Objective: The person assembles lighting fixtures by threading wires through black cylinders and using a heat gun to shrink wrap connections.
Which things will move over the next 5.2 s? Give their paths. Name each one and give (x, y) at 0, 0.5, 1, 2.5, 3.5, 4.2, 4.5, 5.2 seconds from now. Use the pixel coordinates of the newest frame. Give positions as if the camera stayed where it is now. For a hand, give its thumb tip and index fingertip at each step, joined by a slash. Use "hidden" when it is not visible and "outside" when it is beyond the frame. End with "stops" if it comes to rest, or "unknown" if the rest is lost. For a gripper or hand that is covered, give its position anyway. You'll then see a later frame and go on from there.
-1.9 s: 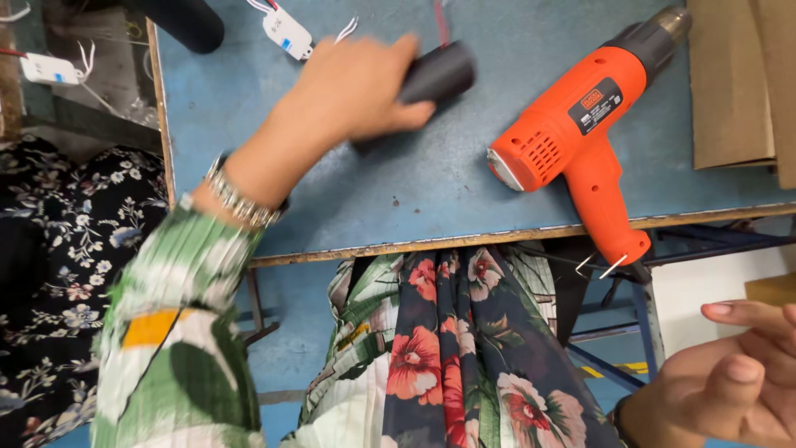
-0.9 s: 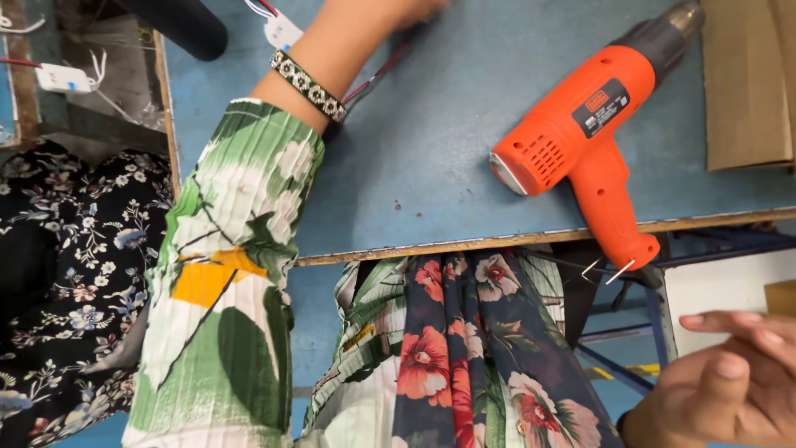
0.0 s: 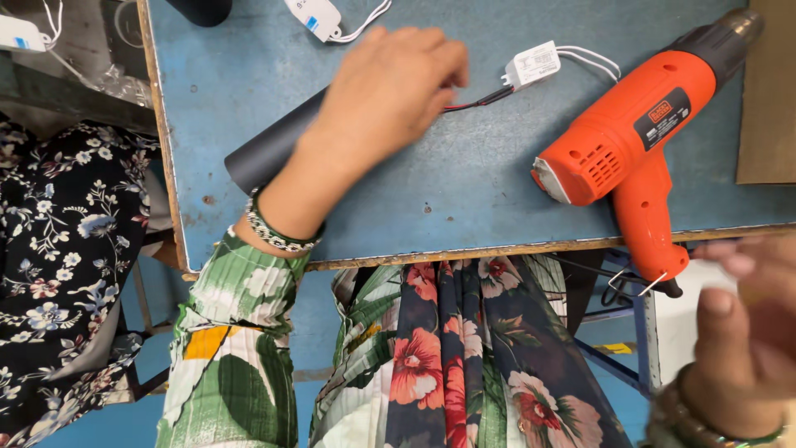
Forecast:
white LED driver with wires: (534, 65) (527, 56) (525, 53) (547, 46) (539, 49) (529, 69) stops
orange heat gun: (637, 131) (637, 131) (637, 131) (637, 131) (637, 131) (637, 131) (637, 123) (758, 232)
left hand: (454, 99)/(451, 81) (481, 85)/(478, 70) (443, 78)/(450, 81) (497, 71)/(485, 66) (436, 80)/(433, 77) (369, 91)/(352, 77) (350, 81)/(339, 76) (333, 81)/(324, 73)
right hand: (696, 270)/(723, 257) (547, 89)/(531, 43) (541, 64)/(514, 39) (556, 70)/(550, 26) (543, 70)/(538, 31) (685, 159)/(729, 119) (603, 219)/(691, 157) (707, 308)/(713, 271)

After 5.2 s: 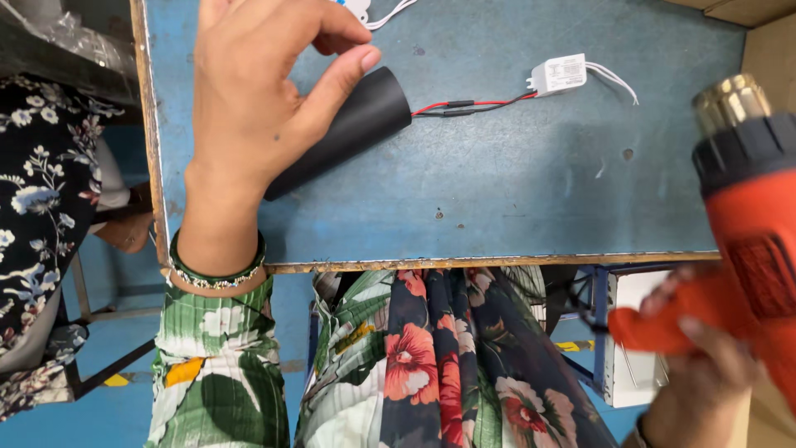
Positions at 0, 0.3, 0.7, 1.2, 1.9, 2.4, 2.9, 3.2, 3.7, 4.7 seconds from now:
orange heat gun: (752, 255) (683, 300) (658, 283) (661, 275) (714, 169) (707, 123) (711, 122) (730, 113) (701, 122) (689, 123)
left hand: (346, 63)/(337, 52) (342, 60)/(333, 48) (353, 82)/(341, 68) (354, 92)/(342, 78) (354, 97)/(336, 85) (362, 88)/(336, 81) (362, 87)/(338, 83) (356, 85)/(332, 82) (354, 84)/(332, 80) (348, 84)/(325, 76)
right hand: (681, 317)/(686, 282) (634, 347)/(615, 312) (599, 325)/(590, 292) (602, 320)/(593, 281) (699, 238)/(697, 298) (768, 179)/(676, 199) (784, 212)/(688, 190) (794, 208)/(702, 184) (769, 204)/(668, 186) (730, 207)/(666, 182)

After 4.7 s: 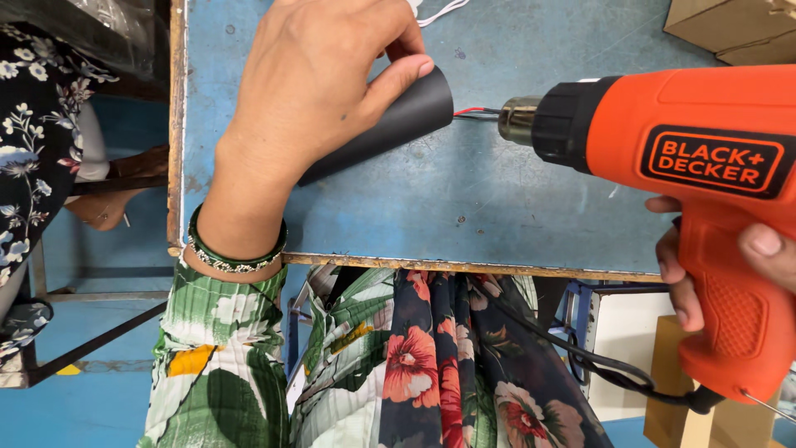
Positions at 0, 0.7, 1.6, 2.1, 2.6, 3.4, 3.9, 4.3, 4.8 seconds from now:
orange heat gun: (696, 152) (731, 147) (693, 170) (716, 132) (716, 164) (697, 213) (704, 215) (702, 223) (747, 193)
right hand: (733, 231)/(667, 205) (783, 232)/(697, 210) (748, 238)/(661, 218) (768, 216)/(681, 200) (775, 234)/(687, 223) (689, 279)/(664, 263) (706, 283)/(669, 262) (706, 291)/(665, 255) (717, 237)/(716, 226)

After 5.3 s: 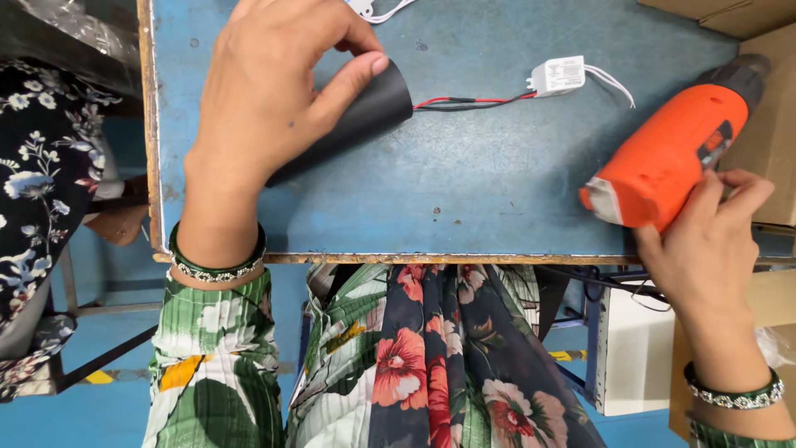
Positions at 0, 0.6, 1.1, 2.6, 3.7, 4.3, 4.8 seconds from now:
black cylinder housing: (346, 127) (346, 127) (346, 127) (364, 95) (420, 109) (429, 135) (431, 135)
white LED driver with wires: (558, 76) (558, 76) (558, 76) (553, 59) (580, 135) (494, 104) (495, 94)
orange heat gun: (678, 156) (691, 134) stops
left hand: (365, 69)/(355, 59) (448, 110)/(458, 84) (457, 89)/(464, 72) (380, 144)/(376, 35) (424, 175)/(410, 61) (428, 199)/(422, 82) (431, 204)/(423, 83)
right hand: (635, 217)/(700, 177) (627, 231)/(712, 174) (687, 246)/(766, 208) (559, 85)/(557, 39) (562, 160)/(583, 102) (519, 94)/(519, 52) (590, 114)/(598, 72)

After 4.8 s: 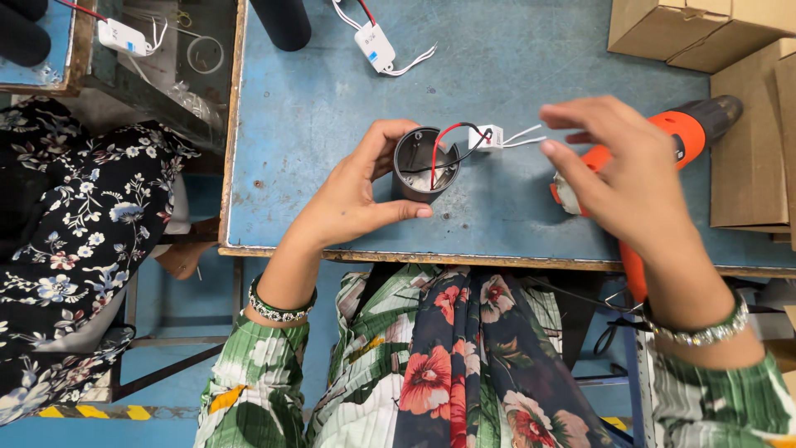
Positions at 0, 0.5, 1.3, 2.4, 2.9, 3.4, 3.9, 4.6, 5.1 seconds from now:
black cylinder housing: (425, 164) (416, 160) (233, 15) (254, 37) stops
white LED driver with wires: (486, 138) (486, 138) (388, 109) hidden (364, 43) stops
black cylinder housing: hidden hidden hidden outside outside (432, 189) (430, 138) (417, 156) (383, 151)
white LED driver with wires: hidden hidden hidden outside (587, 28) (541, 115) (569, 106) (542, 121) (542, 121)
left hand: (431, 220)/(422, 131) (441, 199)/(389, 125) (277, 56)/outside outside (564, 26)/outside (444, 209)/(437, 148) (440, 162)/(452, 102) (432, 188)/(437, 118) (512, 103)/(513, 82)
right hand: (548, 145)/(549, 115) (723, 287)/(727, 267) (750, 297)/(727, 286) (718, 325)/(721, 318) (678, 307)/(684, 291) (616, 295)/(624, 274) (580, 288)/(582, 271) (590, 289)/(596, 275) (626, 300)/(631, 289)

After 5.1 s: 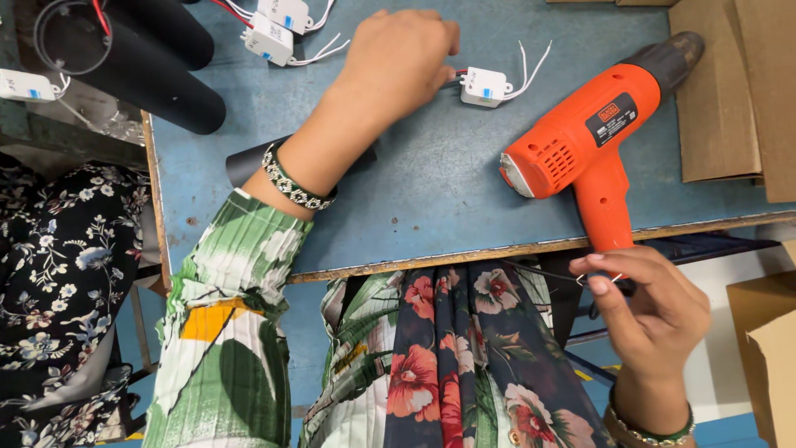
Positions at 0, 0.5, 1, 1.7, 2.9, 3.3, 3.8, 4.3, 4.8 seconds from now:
white LED driver with wires: (484, 87) (484, 87) (485, 78) (489, 81) (518, 67) (498, 74) (472, 94) stops
left hand: (450, 75)/(445, 51) (455, 72)/(452, 67) (435, 75)/(431, 70) (400, 92)/(396, 95) (445, 96)/(429, 89) (406, 98)/(394, 100) (411, 122)/(394, 110) (386, 95)/(373, 95) (387, 102)/(374, 101)
right hand: (594, 272)/(599, 260) (580, 179)/(591, 152) (487, 108)/(489, 71) (494, 107)/(488, 68) (524, 53)/(516, 49) (507, 76)/(498, 52) (604, 151)/(637, 106) (564, 220)/(631, 158) (570, 217)/(624, 169)

